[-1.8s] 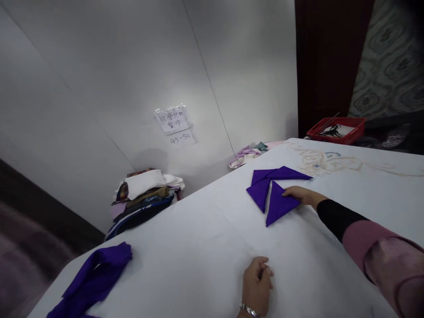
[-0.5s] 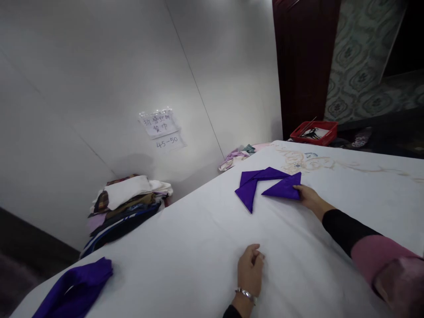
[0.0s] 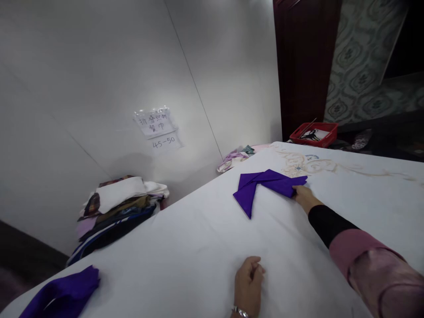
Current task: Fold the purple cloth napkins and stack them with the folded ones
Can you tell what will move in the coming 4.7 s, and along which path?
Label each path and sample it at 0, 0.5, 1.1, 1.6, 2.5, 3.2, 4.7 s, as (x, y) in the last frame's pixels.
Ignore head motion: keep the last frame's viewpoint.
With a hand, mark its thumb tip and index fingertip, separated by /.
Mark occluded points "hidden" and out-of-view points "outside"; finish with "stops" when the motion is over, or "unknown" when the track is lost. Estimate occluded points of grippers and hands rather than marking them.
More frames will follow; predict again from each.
left hand: (260, 266)/(261, 261) (262, 265)/(262, 261) (260, 264)/(260, 262) (260, 265)/(261, 263) (260, 266)/(261, 264) (260, 267)/(263, 264) outside

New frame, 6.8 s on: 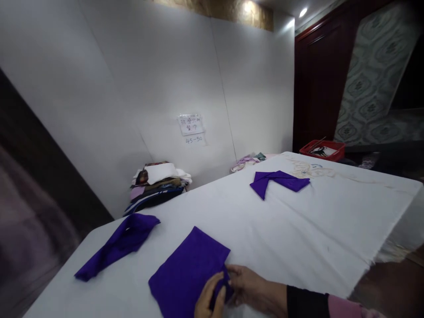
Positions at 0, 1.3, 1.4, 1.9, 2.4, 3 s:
purple cloth napkin: hidden (242, 255) (241, 257) (244, 273) (239, 268) (255, 285)
purple cloth napkin: (189, 269) (141, 293) (143, 286) (142, 299) stops
left hand: (220, 289)/(222, 277) outside (154, 300)/(142, 292) (226, 278)/(226, 273) (208, 295)/(215, 290) (205, 292)/(202, 285)
right hand: (225, 285)/(219, 273) (265, 253)/(260, 239) (259, 256)/(254, 240) (256, 268)/(248, 257) (260, 247)/(254, 243) (263, 250)/(257, 238)

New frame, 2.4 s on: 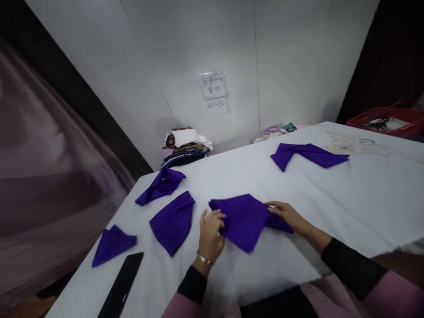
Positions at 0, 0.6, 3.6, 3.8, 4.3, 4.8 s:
purple cloth napkin: (246, 219) (258, 234) (247, 216) (246, 217) (247, 219) (250, 214)
left hand: (219, 230)/(224, 228) (217, 228)/(216, 224) (212, 202)/(215, 201) (251, 221)/(244, 208) (243, 217)/(241, 211) (235, 210)/(239, 210)
right hand: (268, 208)/(263, 205) (271, 212)/(268, 202) (250, 198)/(250, 200) (234, 199)/(238, 203) (239, 212)/(240, 215) (260, 207)/(261, 213)

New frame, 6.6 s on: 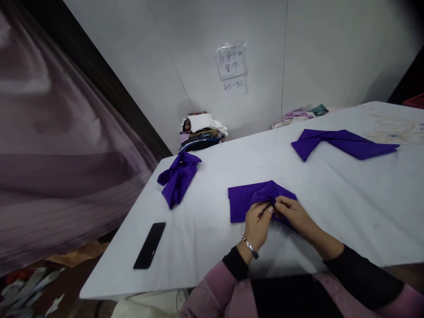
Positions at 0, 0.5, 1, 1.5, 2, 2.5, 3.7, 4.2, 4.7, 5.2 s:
purple cloth napkin: (260, 197) (260, 198) (260, 198) (262, 200) (275, 197) (277, 202) (250, 183) (258, 200) (253, 201) (259, 204)
left hand: (271, 208)/(275, 203) (268, 209)/(272, 210) (269, 207)/(268, 208) (253, 202)/(255, 208) (243, 195)/(244, 185) (194, 149)/(194, 152) (213, 106)/(212, 103) (251, 190)/(254, 186) (232, 232)/(237, 222) (211, 210)/(211, 210)
right hand: (274, 204)/(274, 210) (270, 209)/(274, 208) (268, 211)/(268, 207) (278, 201)/(275, 199) (294, 171)/(292, 169) (309, 167)/(305, 162) (295, 189)/(285, 182) (298, 195)/(296, 186) (319, 201)/(316, 184) (330, 213)/(321, 199)

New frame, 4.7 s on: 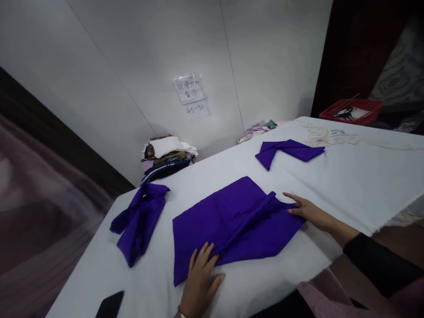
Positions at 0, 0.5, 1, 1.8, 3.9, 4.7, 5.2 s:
purple cloth napkin: (232, 225) (238, 229) (229, 231) (208, 182) (230, 224) (234, 208) (233, 208)
left hand: (215, 272)/(219, 257) (185, 254)/(186, 252) (238, 290)/(233, 260) (148, 175)/(151, 171) (156, 287)/(166, 271) (184, 213)/(185, 217) (185, 208)/(184, 210)
right hand: (287, 210)/(282, 193) (298, 219)/(289, 206) (296, 219)/(287, 211) (248, 145)/(249, 137) unknown

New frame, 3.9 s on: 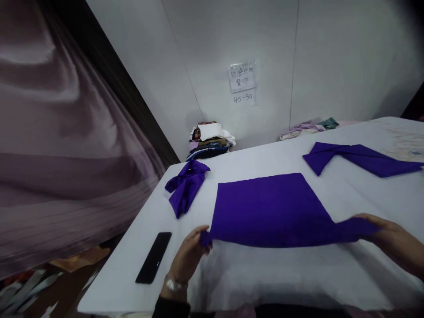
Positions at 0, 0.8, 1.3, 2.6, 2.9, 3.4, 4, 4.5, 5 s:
purple cloth napkin: (268, 212) (268, 200) (266, 200) (264, 201) (261, 201) (262, 201) (262, 197) stops
left hand: (202, 235)/(207, 227) (219, 190)/(219, 194) (220, 186)/(219, 188) (218, 187)/(219, 189) (218, 187)/(218, 189) (218, 185)/(217, 187) (248, 212)/(248, 199) (251, 207)/(245, 197) (266, 204)/(258, 193)

